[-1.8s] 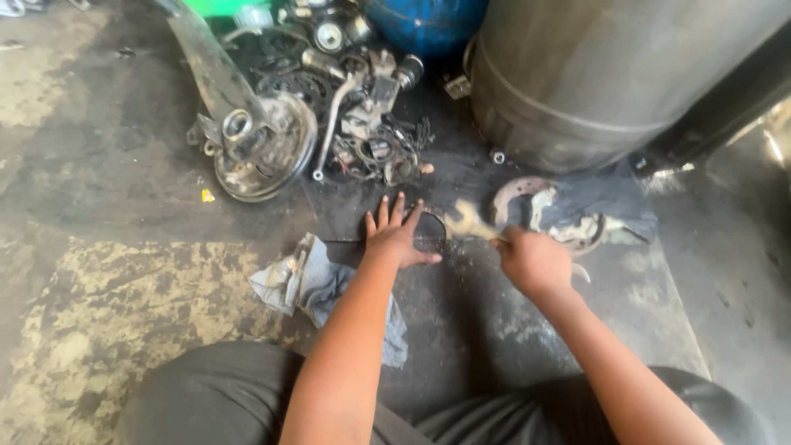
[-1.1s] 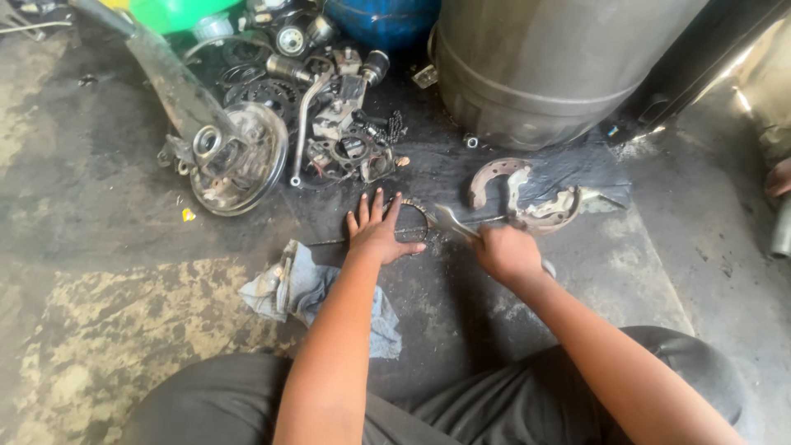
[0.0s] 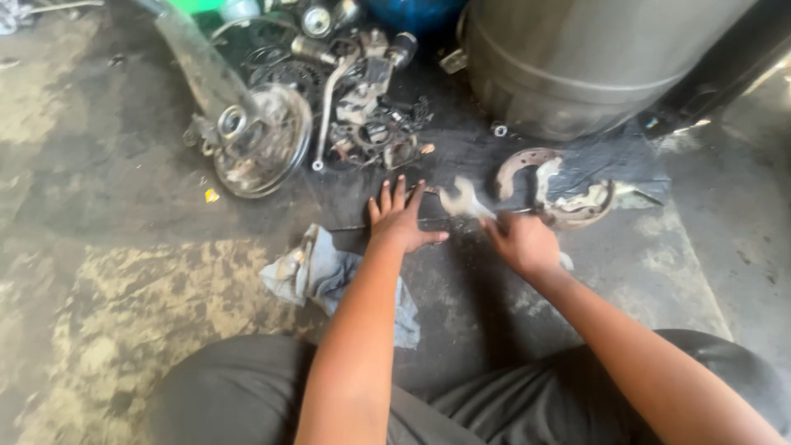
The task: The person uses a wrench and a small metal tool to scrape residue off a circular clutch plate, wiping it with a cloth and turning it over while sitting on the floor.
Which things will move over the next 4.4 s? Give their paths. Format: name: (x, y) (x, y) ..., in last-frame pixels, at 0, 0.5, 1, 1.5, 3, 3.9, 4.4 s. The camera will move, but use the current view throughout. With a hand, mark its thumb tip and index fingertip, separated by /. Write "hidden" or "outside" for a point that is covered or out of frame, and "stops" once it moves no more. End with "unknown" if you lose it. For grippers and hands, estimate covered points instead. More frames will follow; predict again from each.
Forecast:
large steel open-end wrench: (507, 227) (500, 234) (508, 231) (502, 214) (518, 215) (507, 225) (494, 223)
right hand: (482, 221)/(497, 227) (480, 234)/(496, 236) (495, 233)/(501, 225) (491, 221)/(500, 220) (499, 199)/(494, 206) (480, 225)/(497, 231) (476, 217)/(486, 225)

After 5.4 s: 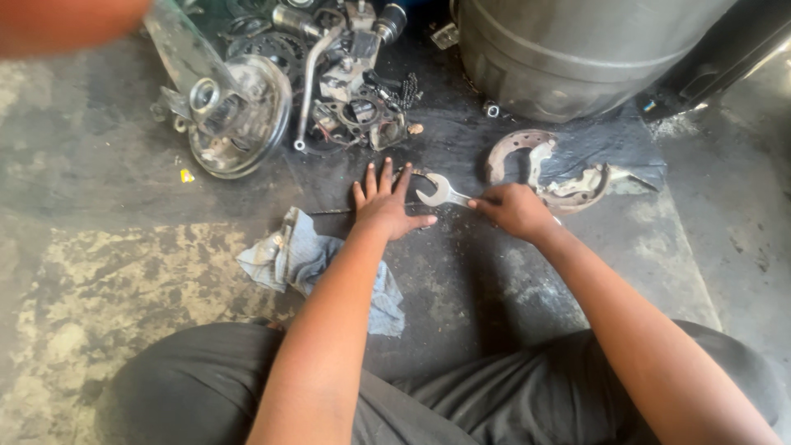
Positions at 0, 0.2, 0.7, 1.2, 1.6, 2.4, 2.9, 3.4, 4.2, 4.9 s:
large steel open-end wrench: (489, 206) (494, 203) (503, 177) (494, 218) (497, 223) (503, 208) (505, 196) (495, 208) (506, 201) (518, 216)
left hand: (433, 220)/(406, 160) (434, 219)/(406, 159) (433, 218)/(405, 160) (435, 217)/(404, 161) (429, 218)/(399, 157) (430, 218)/(398, 158) (432, 220)/(401, 158) (432, 219)/(401, 157) (432, 222)/(401, 161) (426, 226)/(381, 169)
right hand: (471, 204)/(479, 206) (475, 203)/(484, 201) (487, 171)/(497, 181) (474, 210)/(483, 213) (474, 208)/(487, 214) (478, 207)/(498, 213) (485, 190)/(499, 199) (470, 199)/(490, 216) (485, 189)/(503, 203) (497, 207)/(512, 211)

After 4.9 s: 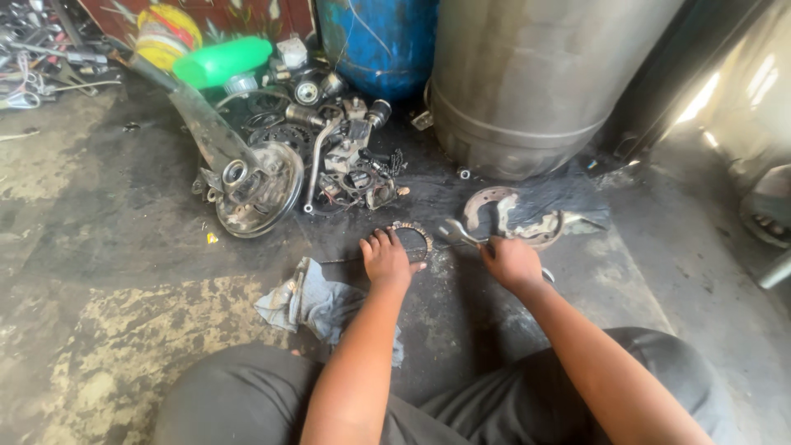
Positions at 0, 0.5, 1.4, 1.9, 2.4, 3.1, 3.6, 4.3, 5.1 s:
large steel open-end wrench: (497, 253) (526, 297) (491, 261) (471, 261) (467, 242) (458, 249) (448, 229) (449, 214) (464, 233)
ring-shaped clutch plate: (407, 245) (412, 277) (403, 251) (405, 250) (404, 248) (406, 247) (406, 252) (403, 241) (407, 250)
left hand: (424, 267)/(385, 222) (407, 293)/(381, 258) (408, 274)/(386, 248) (417, 278)/(392, 229) (420, 276)/(392, 233) (419, 275)/(393, 243) (420, 278)/(394, 246) (423, 274)/(401, 238) (424, 273)/(401, 247)
right hand: (479, 246)/(492, 250) (519, 302)/(522, 298) (487, 265)/(489, 264) (465, 262)/(468, 258) (460, 242)/(469, 243) (456, 239)/(462, 239) (451, 234)/(453, 233) (445, 221)/(455, 227) (445, 240)/(455, 240)

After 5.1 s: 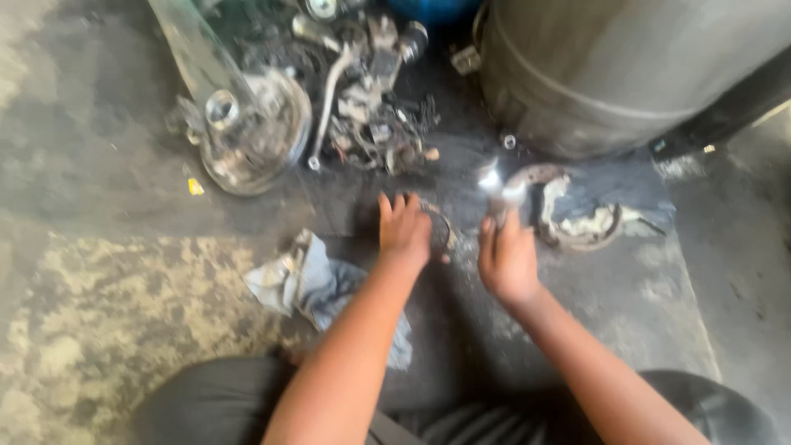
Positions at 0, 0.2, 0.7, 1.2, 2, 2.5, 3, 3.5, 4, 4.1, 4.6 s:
large steel open-end wrench: (503, 224) (479, 238) (515, 229) (487, 248) (489, 237) (506, 200) (494, 249) (491, 254) (497, 227) (489, 248) (492, 243)
ring-shaped clutch plate: (426, 231) (421, 247) (427, 231) (428, 226) (428, 240) (426, 236) (428, 231) (434, 234) (430, 230) (430, 229) (428, 240)
right hand: (478, 231)/(490, 231) (485, 242)/(487, 232) (498, 225)/(506, 222) (480, 247)/(492, 245) (488, 233)/(497, 234) (501, 219)/(504, 223) (492, 244)/(500, 243) (485, 244)/(493, 241) (489, 241)/(498, 235) (491, 249)/(495, 242) (492, 238)/(498, 237)

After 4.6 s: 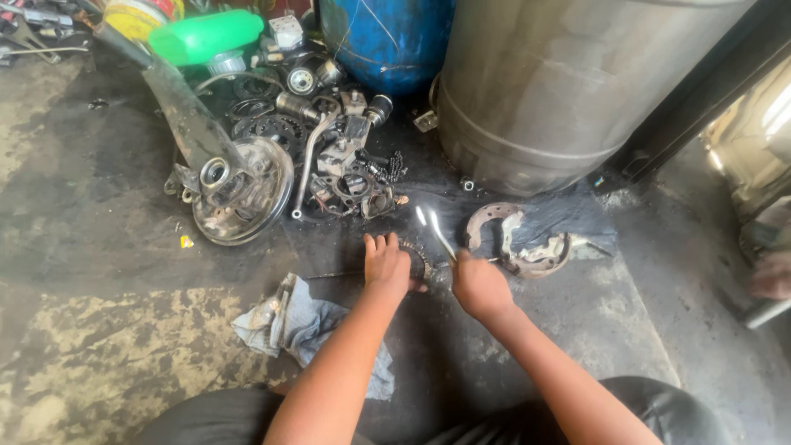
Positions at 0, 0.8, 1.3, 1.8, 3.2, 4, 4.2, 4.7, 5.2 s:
large steel open-end wrench: (459, 262) (466, 215) (461, 262) (468, 265) (462, 252) (498, 247) (526, 284) (465, 358) (530, 391)
ring-shaped clutch plate: (403, 265) (405, 253) (405, 256) (407, 263) (404, 260) (410, 257) (408, 257) (374, 360) (427, 361)
left hand: (423, 286)/(397, 255) (422, 285)/(394, 254) (423, 283)/(393, 251) (425, 283)/(389, 233) (423, 283)/(391, 250) (427, 287)/(396, 249) (431, 273)/(393, 237) (390, 356)/(352, 324) (401, 406)/(382, 357)
right hand: (457, 257)/(464, 257) (463, 233)/(471, 233) (456, 260)/(462, 259) (461, 260)/(468, 260) (466, 259)/(470, 254) (487, 255)/(499, 263) (517, 280)/(524, 278) (459, 361)/(470, 355) (526, 399)/(530, 392)

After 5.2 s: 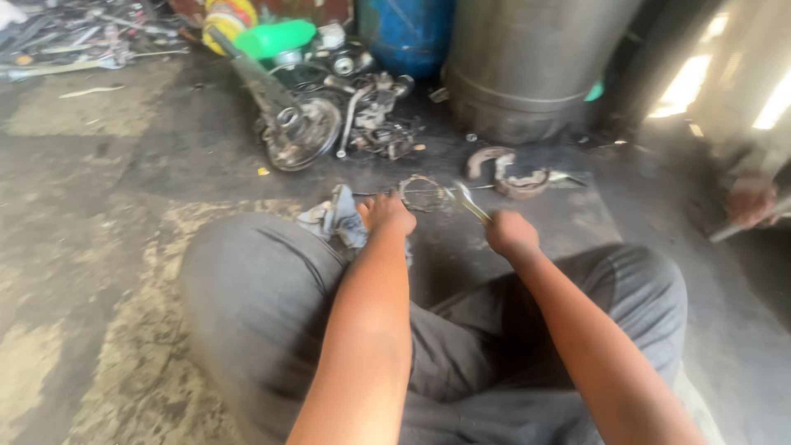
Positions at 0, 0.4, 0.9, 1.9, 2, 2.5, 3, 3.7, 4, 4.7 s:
large steel open-end wrench: (489, 221) (491, 224) (480, 219) (474, 197) (473, 194) (476, 193) (468, 207) (468, 202) (484, 173) (486, 182)
ring-shaped clutch plate: (420, 193) (427, 191) (421, 184) (426, 179) stops
left hand: (402, 218)/(392, 194) (429, 216)/(426, 197) (422, 205)/(402, 177) (429, 203)/(407, 169) (430, 203)/(410, 168) (434, 199)/(407, 169) stops
right hand: (485, 223)/(491, 226) (486, 228)/(493, 233) (473, 221)/(482, 218) (469, 195)/(475, 189) (468, 195)/(474, 189) (468, 198)/(473, 198) (466, 199)/(471, 202) (464, 194)/(469, 198) (474, 178)/(477, 180) (479, 183)/(482, 198)

